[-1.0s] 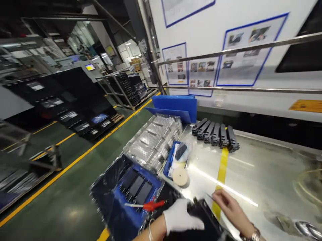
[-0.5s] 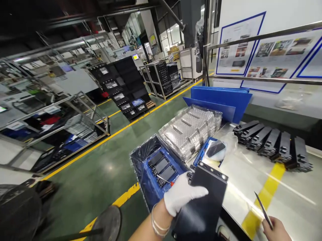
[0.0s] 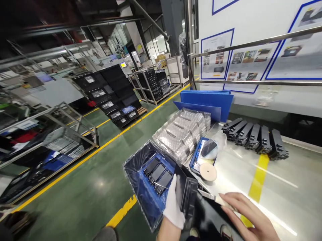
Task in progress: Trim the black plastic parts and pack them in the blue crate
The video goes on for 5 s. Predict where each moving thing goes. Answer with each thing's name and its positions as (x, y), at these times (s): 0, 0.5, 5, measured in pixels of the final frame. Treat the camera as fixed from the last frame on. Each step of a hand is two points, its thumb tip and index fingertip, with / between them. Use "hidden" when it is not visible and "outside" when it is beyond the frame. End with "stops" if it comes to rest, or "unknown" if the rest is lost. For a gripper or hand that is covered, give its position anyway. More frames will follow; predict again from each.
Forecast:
black plastic housing: (186, 197) (177, 193) (221, 237)
slim trimming knife: (214, 198) (227, 192) (236, 217)
left hand: (180, 175)/(192, 178) (167, 175)/(180, 174) (206, 194)/(230, 210)
right hand: (225, 212)/(219, 198) (232, 207)/(226, 198) (254, 239)/(240, 225)

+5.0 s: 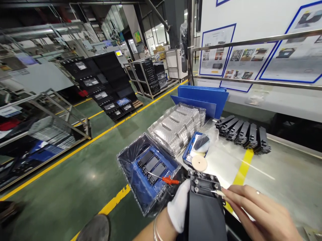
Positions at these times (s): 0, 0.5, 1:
black plastic housing: (206, 211) (198, 203) hidden
slim trimming knife: (220, 193) (224, 183) (206, 176)
left hand: (197, 177)/(216, 189) (188, 172)/(205, 181) unknown
right hand: (234, 209)/(223, 199) (239, 202)/(231, 187) (219, 191)/(212, 180)

